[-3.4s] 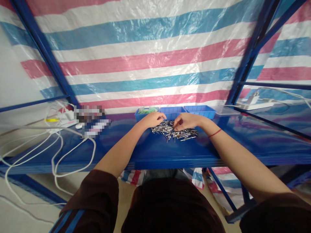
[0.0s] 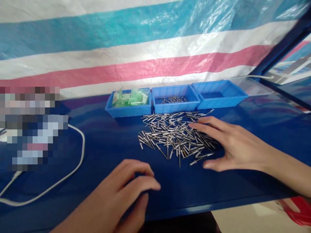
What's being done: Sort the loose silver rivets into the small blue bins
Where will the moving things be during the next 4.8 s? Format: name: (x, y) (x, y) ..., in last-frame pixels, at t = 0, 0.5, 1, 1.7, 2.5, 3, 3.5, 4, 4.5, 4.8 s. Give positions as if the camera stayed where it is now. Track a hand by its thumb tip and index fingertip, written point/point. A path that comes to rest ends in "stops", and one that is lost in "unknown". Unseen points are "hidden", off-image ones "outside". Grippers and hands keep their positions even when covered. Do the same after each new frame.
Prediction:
pile of silver rivets: (176, 135) (175, 131) (173, 136) (180, 151) stops
silver rivet: hidden hidden hidden (165, 101) (201, 74) hidden hidden hidden hidden hidden
left hand: (146, 185)/(159, 173) (158, 153)/(159, 143) (160, 139)/(162, 127) (162, 102)/(161, 99) (170, 119)/(171, 114) (170, 122)/(168, 123) (159, 103)/(159, 103) (166, 108)/(166, 109) (167, 109)/(165, 106) (163, 106)/(160, 99)
right hand: (201, 158)/(191, 128) (194, 138)/(188, 132) (182, 119)/(177, 116) (170, 100)/(166, 104) (200, 79)/(198, 76) (185, 95)/(182, 88) (167, 109)/(167, 109) (169, 104)/(167, 104) (168, 107)/(168, 105) (173, 102)/(171, 106)

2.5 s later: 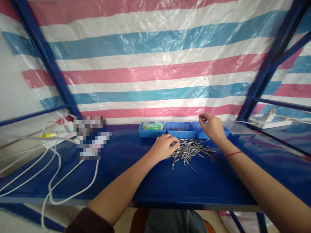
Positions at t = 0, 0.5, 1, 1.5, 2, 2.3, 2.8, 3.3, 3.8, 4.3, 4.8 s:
silver rivet: hidden hidden (174, 132) (176, 133) (176, 134) (174, 131) (203, 121) hidden hidden hidden hidden
silver rivet: hidden hidden hidden hidden hidden hidden hidden (176, 136) (176, 134) (174, 133) (200, 126)
left hand: (179, 145)/(180, 142) (179, 148)/(178, 150) (171, 132)/(171, 132) (176, 135)/(176, 137) (177, 136)/(175, 134) (174, 134)/(172, 130) (170, 146)/(173, 145) (174, 138)/(175, 137) (176, 137)/(177, 137) (173, 135)/(172, 134) (171, 145)/(174, 143)
right hand: (199, 119)/(197, 118) (189, 128)/(187, 124) (177, 136)/(177, 137) (178, 132)/(177, 133) (177, 134)/(177, 133) (181, 132)/(179, 135) (202, 122)/(202, 124) (178, 137)/(176, 137) (177, 133)/(177, 133) (177, 136)/(176, 137) (201, 123)/(199, 125)

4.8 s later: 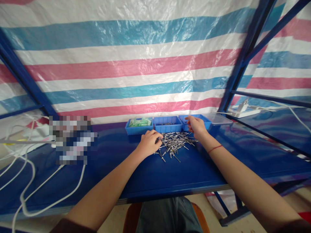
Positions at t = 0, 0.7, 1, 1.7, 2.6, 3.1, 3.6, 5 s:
silver rivet: hidden (161, 134) (162, 130) (163, 128) hidden hidden hidden hidden
left hand: (160, 140)/(163, 138) (158, 132)/(159, 135) (161, 131)/(161, 130) (160, 131)/(161, 132) (164, 141)/(164, 144) (161, 132)/(161, 133) (162, 133)/(162, 131) (162, 144)/(163, 141)
right hand: (187, 117)/(185, 119) (164, 136)/(163, 136) (162, 133)/(160, 134) (165, 127)/(165, 127) (173, 126)/(170, 128) (162, 133)/(159, 132) (163, 130)/(161, 130) (173, 120)/(172, 127)

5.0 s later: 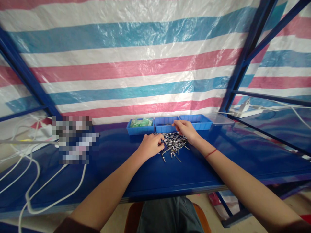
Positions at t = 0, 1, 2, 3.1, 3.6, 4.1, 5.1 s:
silver rivet: hidden (164, 132) (170, 121) hidden hidden hidden hidden
silver rivet: hidden hidden hidden hidden (162, 132) (164, 130) (180, 118)
left hand: (163, 144)/(164, 141) (164, 135)/(164, 134) (163, 134)/(162, 129) (165, 141)/(164, 144) (159, 132)/(161, 134) (163, 133)/(164, 133) (165, 140)/(169, 138)
right hand: (174, 121)/(173, 127) (164, 131)/(165, 133) (169, 125)/(172, 129) (170, 127)/(172, 132) (164, 132)/(163, 132) (164, 131)/(164, 132) (181, 116)/(179, 120)

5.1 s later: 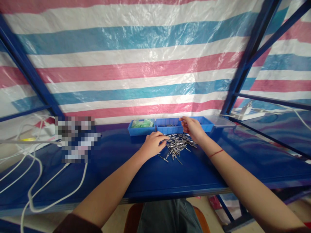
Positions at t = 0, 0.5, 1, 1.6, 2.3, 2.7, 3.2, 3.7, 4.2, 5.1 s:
pile of silver rivets: (177, 144) (177, 144) (177, 144) (177, 144) (177, 144) (177, 144) (174, 144) (171, 145) stops
silver rivet: hidden hidden (163, 133) (165, 128) (179, 120) (193, 112) hidden hidden hidden hidden
left hand: (166, 142)/(170, 139) (170, 141)/(172, 141) (164, 135)/(165, 135) (163, 130)/(163, 129) (163, 134)/(165, 130) (153, 141)/(155, 138) (153, 153)/(154, 144) (159, 144)/(160, 144) (163, 136)/(165, 135) (162, 133)/(161, 132)
right hand: (182, 118)/(180, 121) (170, 125)/(172, 127) (166, 135)/(164, 136) (166, 131)/(163, 133) (179, 120)/(179, 119) (190, 117)/(191, 113) (179, 124)/(177, 120) (171, 134)/(168, 133) (164, 135)/(163, 135) (166, 132)/(164, 133)

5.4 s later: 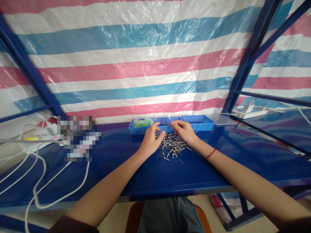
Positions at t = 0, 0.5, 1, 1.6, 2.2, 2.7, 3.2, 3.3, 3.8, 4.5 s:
silver rivet: (164, 158) (165, 158) (162, 137) (163, 130) (163, 127) (165, 127) (182, 116) (191, 112) hidden hidden
left hand: (163, 133)/(161, 125) (161, 157)/(164, 156) (162, 141)/(162, 143) (162, 129)/(159, 127) (161, 128)/(160, 128) (160, 129)/(160, 128) (163, 136)/(164, 135) (163, 140)/(165, 141) (161, 145)/(159, 148) (162, 130)/(160, 127)
right hand: (172, 123)/(173, 128) (186, 115)/(184, 118) (164, 140)/(167, 143) (165, 131)/(166, 139) (165, 130)/(164, 131) (166, 129)/(166, 128) (182, 117)/(181, 118) (190, 114)/(189, 114) (180, 121)/(178, 123) (164, 133)/(165, 136)

